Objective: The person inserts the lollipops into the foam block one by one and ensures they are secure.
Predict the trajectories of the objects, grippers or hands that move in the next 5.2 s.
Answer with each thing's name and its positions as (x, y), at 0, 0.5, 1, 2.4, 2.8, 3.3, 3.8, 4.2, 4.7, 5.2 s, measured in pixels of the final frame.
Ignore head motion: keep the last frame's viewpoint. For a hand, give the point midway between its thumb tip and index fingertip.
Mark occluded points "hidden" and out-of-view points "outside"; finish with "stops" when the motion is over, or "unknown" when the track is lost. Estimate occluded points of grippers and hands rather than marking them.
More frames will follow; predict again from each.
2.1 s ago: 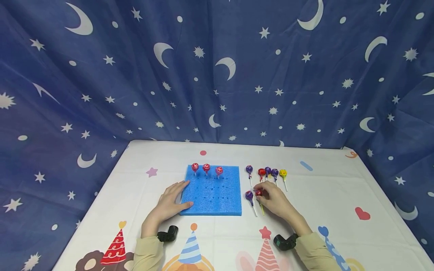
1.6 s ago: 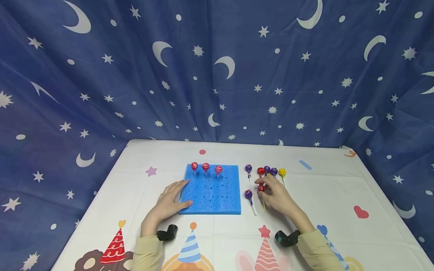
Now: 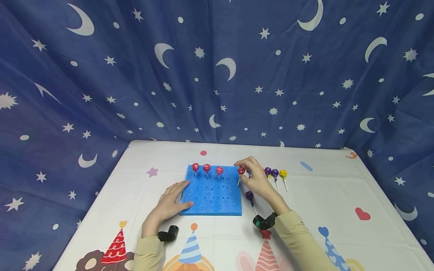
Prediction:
red lollipop: (241, 171) (234, 168) (232, 167) (228, 171) stops
right hand: (237, 171) (230, 168) (227, 167) (226, 169) (230, 171) (236, 177) (243, 186) (247, 192) stops

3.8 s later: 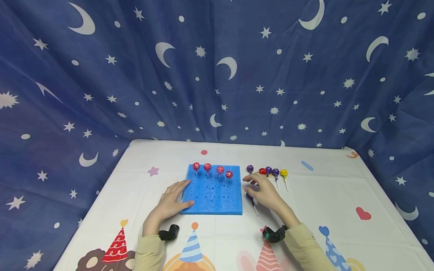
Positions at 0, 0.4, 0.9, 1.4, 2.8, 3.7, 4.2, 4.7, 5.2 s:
purple lollipop: (249, 196) (249, 196) (250, 195) (251, 194) (245, 187) (226, 182) (212, 180) (206, 179) (203, 178)
right hand: (243, 185) (247, 192) (247, 194) (247, 195) (242, 188) (223, 184) (209, 181) (202, 181) (199, 179)

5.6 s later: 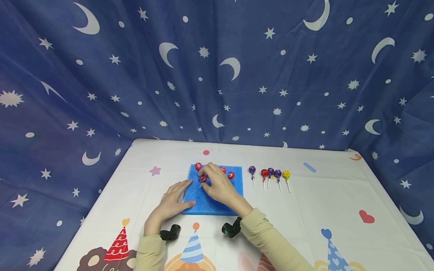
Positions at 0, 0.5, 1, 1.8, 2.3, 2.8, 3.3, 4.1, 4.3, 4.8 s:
right hand: (199, 179) (197, 180) (198, 181) (212, 188) (229, 193) (244, 190) (252, 178) (251, 168) stops

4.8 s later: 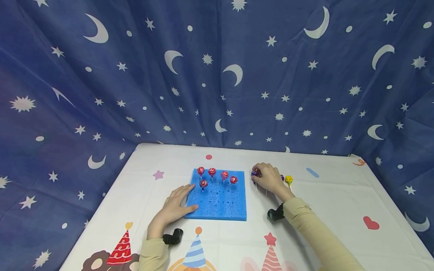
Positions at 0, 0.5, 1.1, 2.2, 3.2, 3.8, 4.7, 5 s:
purple lollipop: (255, 173) (254, 174) (253, 175) (246, 185) (223, 184) (216, 183) stops
right hand: (252, 174) (251, 173) (251, 175) (244, 186) (221, 185) (214, 183) (211, 182) (210, 182)

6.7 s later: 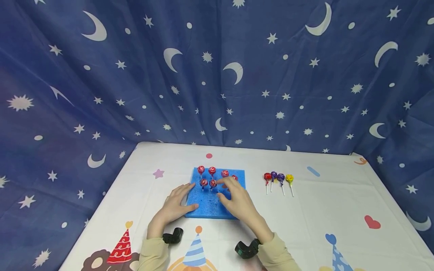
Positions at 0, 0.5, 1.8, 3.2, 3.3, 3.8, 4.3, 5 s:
yellow lollipop: (289, 178) (289, 178) (289, 178) (288, 178) (288, 179) (290, 180) (286, 177) (270, 176)
right hand: (216, 188) (228, 184) (284, 171) (286, 178) (287, 177) (288, 178) (284, 175) (268, 176)

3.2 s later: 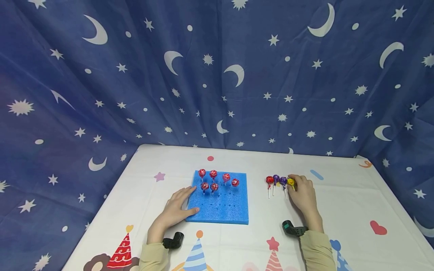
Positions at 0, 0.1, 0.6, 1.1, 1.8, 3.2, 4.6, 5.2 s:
yellow lollipop: (291, 181) (291, 182) (293, 184) (288, 181) (271, 180) (243, 187) (229, 189) (224, 188)
right hand: (289, 181) (289, 180) (291, 181) (286, 178) (270, 179) (241, 187) (227, 190) (224, 189)

